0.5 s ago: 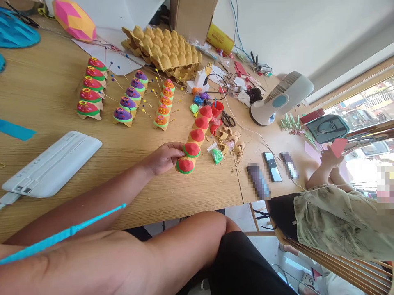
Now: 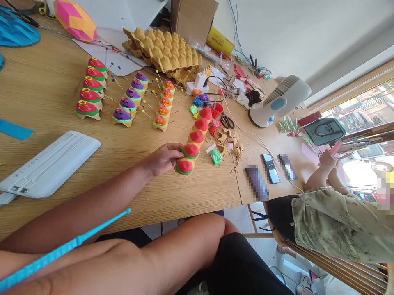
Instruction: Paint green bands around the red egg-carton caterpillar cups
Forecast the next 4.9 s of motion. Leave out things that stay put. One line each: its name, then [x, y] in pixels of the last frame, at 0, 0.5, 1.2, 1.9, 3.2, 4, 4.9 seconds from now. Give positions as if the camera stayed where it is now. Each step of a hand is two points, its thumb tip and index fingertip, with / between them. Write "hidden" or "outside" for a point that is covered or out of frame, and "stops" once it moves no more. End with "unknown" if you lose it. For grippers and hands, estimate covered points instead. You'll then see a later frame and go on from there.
thin blue sculpting tool: hidden [118, 220] [215, 153] [207, 154] [207, 155] [207, 155] [211, 156]
left hand: [185, 156]/[189, 151] [185, 155]/[189, 151] [186, 154]/[191, 150] [186, 150]/[190, 146] [186, 146]/[189, 151] [187, 149]/[189, 151] [193, 156]/[187, 159]

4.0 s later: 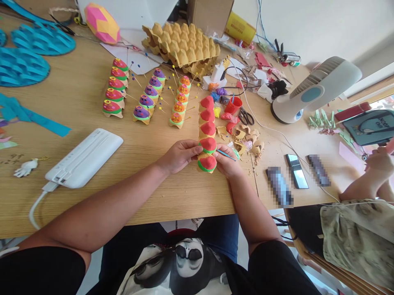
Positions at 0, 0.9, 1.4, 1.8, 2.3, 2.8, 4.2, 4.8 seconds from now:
left hand: [203, 148]/[204, 150] [209, 155]/[203, 158] [209, 155]/[199, 159] [199, 142]/[205, 150] [200, 140]/[206, 147] [203, 144]/[207, 151] [201, 141]/[206, 145] [200, 140]/[206, 146]
right hand: [213, 153]/[212, 150] [214, 155]/[215, 154] [214, 157]/[214, 155] [215, 154]/[214, 153] [207, 156]/[213, 158] [205, 154]/[218, 161] [213, 153]/[216, 156] [212, 152]/[215, 157]

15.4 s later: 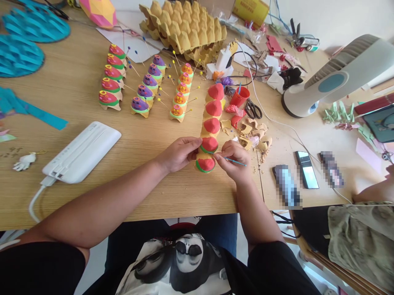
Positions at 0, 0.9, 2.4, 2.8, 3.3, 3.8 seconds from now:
red egg-carton caterpillar strip: [212, 128] [212, 126] [211, 136] [204, 143] stops
thin blue sculpting tool: [231, 160] [230, 157] [232, 144] [227, 150] [241, 147] [241, 153]
left hand: [203, 140]/[206, 148] [203, 138]/[207, 146] [201, 133]/[204, 154] [196, 133]/[190, 150] [196, 133]/[194, 140] [194, 133]/[194, 137]
right hand: [213, 156]/[220, 161] [214, 154]/[220, 159] [219, 142]/[220, 133] [214, 146]/[212, 140] [237, 138]/[233, 139] [235, 136]/[227, 145]

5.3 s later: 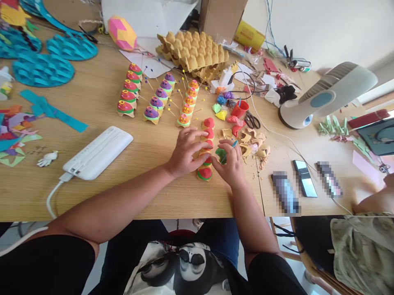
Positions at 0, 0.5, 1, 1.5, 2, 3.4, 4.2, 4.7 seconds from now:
thin blue sculpting tool: [234, 145] [230, 148] [230, 150] [227, 150] [229, 153] [226, 150] [222, 152] [228, 150]
left hand: [209, 153]/[210, 148] [208, 151]/[210, 151] [208, 151]/[209, 157] [209, 155]/[208, 157] [210, 157]/[208, 158] [211, 154]/[212, 153] [210, 154]/[207, 156] [208, 148]/[207, 150]
right hand: [211, 157]/[214, 147] [210, 159]/[211, 151] [210, 161]/[212, 154] [209, 163]/[209, 155] [211, 164]/[210, 155] [217, 157]/[216, 156] [214, 158]/[214, 165] [212, 157]/[225, 137]

